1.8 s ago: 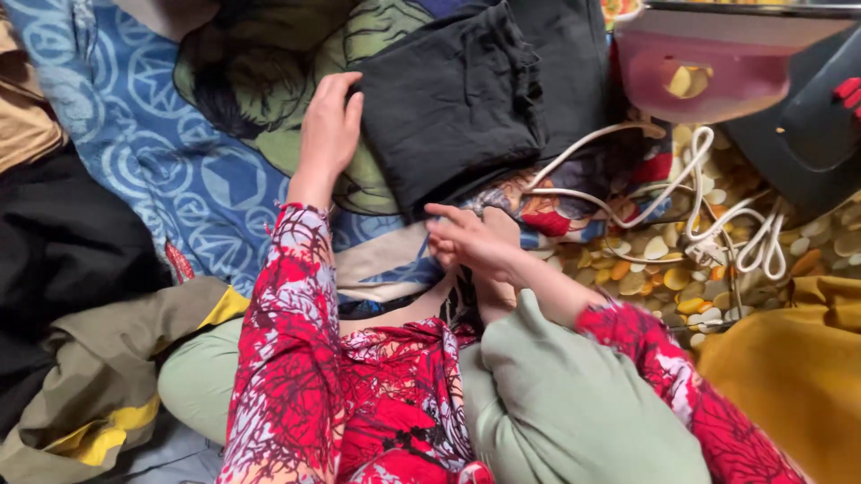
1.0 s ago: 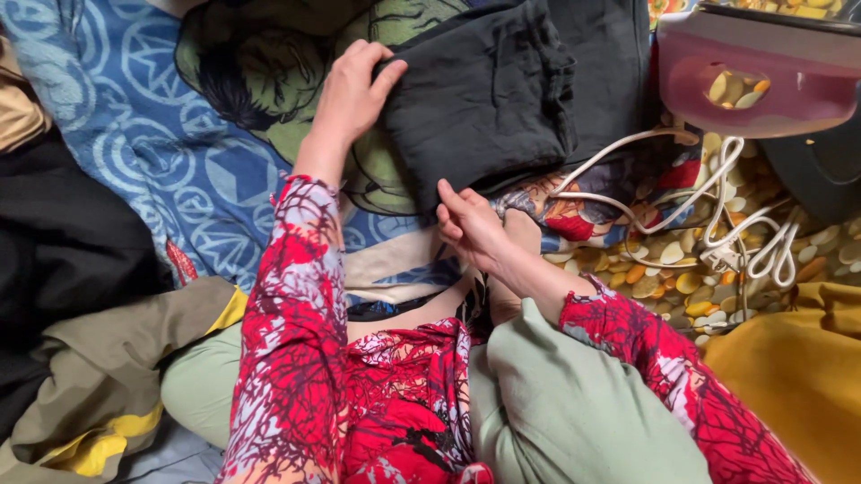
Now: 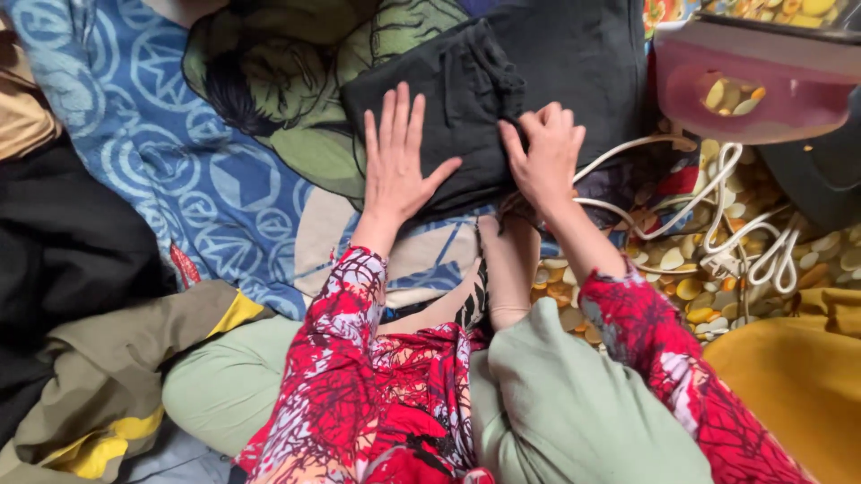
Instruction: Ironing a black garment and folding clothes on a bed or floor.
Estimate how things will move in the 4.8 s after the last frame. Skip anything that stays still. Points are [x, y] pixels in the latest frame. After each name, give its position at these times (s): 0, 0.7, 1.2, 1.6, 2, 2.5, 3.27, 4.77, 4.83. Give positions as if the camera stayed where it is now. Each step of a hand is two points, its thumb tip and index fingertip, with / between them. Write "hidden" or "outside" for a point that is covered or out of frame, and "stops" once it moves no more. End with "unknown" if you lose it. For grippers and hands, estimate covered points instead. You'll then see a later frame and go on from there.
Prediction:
black trousers: [495, 97] [496, 132] stops
pink and white iron: [753, 81] [753, 81] [753, 81] [803, 73] [506, 170] [388, 157] [444, 190] hidden hidden
left hand: [456, 153]/[414, 91] [467, 186]/[400, 78] [461, 181]/[386, 116] [410, 190]/[361, 164] [414, 210]/[409, 210] [418, 222]/[413, 226] [419, 215]/[414, 213] stops
right hand: [499, 128]/[520, 127] [449, 127]/[470, 64] [558, 145]/[590, 115] [735, 88]/[781, 81] [497, 156]/[551, 121] [373, 147]/[428, 116] [443, 189]/[479, 153] unknown

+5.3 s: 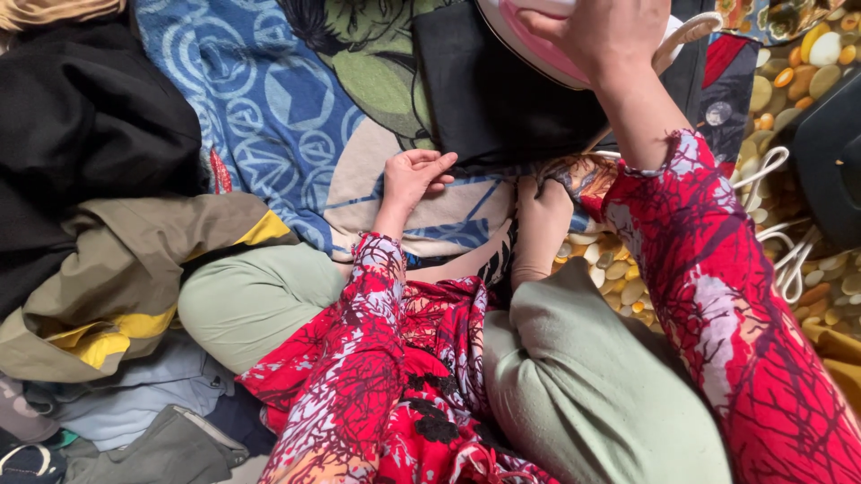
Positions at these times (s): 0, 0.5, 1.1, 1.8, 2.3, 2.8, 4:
pink and white iron: hidden [568, 34] [565, 49] [517, 47] [490, 59] [495, 110] [489, 41]

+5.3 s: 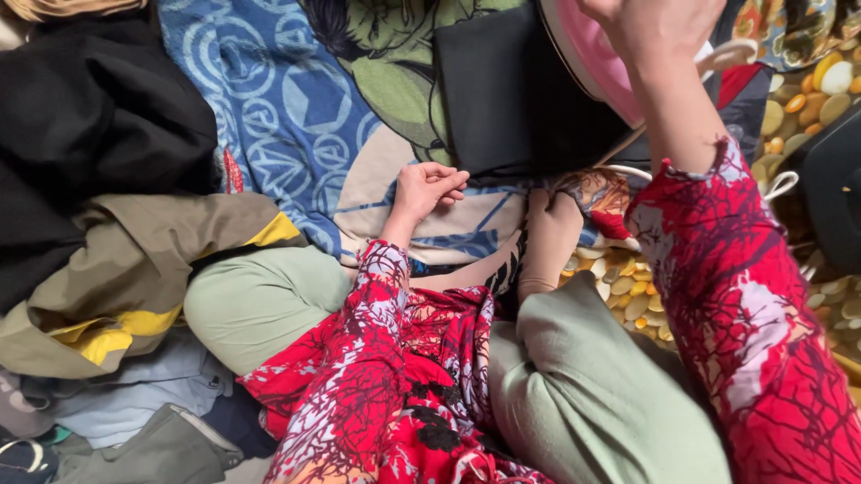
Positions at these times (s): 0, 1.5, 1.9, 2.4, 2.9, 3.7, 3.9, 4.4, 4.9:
black trousers: [565, 94] [606, 102] [595, 88] [561, 101] [561, 76] [592, 99] [586, 101] [492, 97] [473, 103]
pink and white iron: hidden [750, 108] [776, 137] [760, 122] [751, 136] stops
left hand: [462, 174]/[460, 175] [467, 123]/[441, 108] [447, 119]/[450, 89] [459, 124]/[449, 67] [509, 119]/[482, 50] [568, 119]/[566, 78] [538, 106]/[525, 70] [389, 98]/[396, 81] [366, 141]/[331, 114]

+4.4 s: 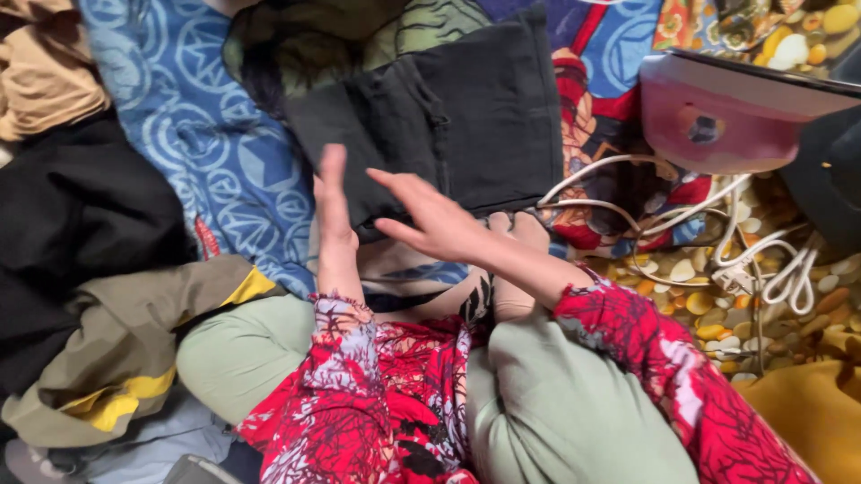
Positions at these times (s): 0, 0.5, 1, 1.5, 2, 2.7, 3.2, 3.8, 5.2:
black trousers: [430, 128] [425, 133] [425, 133] [381, 164] [387, 165] [432, 150] [440, 139] [439, 132] [420, 127]
left hand: [319, 154]/[330, 135] [318, 193]/[281, 175] [253, 194]/[249, 177] [194, 223]/[194, 197] [249, 198]/[247, 164] [322, 181]/[294, 150] [276, 117]/[271, 120] [312, 195]/[282, 154] [311, 199]/[283, 184]
right hand: [386, 222]/[379, 164] [418, 183]/[441, 151] [349, 201]/[370, 126] [252, 223]/[250, 173] [279, 177]/[287, 138] [365, 179]/[367, 149] [379, 181]/[394, 137] [376, 167]/[380, 120] [366, 182]/[376, 120]

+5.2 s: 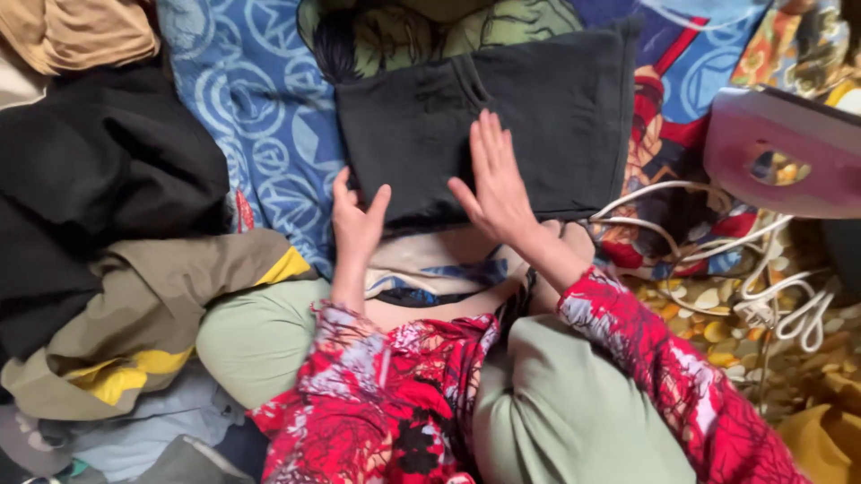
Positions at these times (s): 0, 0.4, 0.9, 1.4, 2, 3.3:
black trousers: [487, 132] [541, 138] [588, 137] [578, 151] [597, 119] [462, 163]
left hand: [387, 189]/[355, 167] [514, 194]/[461, 131] [558, 86]/[548, 48] [542, 91]/[523, 66] [483, 95]/[478, 86] [409, 198]/[400, 198]
right hand: [452, 182]/[480, 122] [480, 238]/[499, 176] [540, 200]/[525, 201] [552, 210]/[532, 209] [670, 175]/[644, 168] [522, 176]/[519, 167]

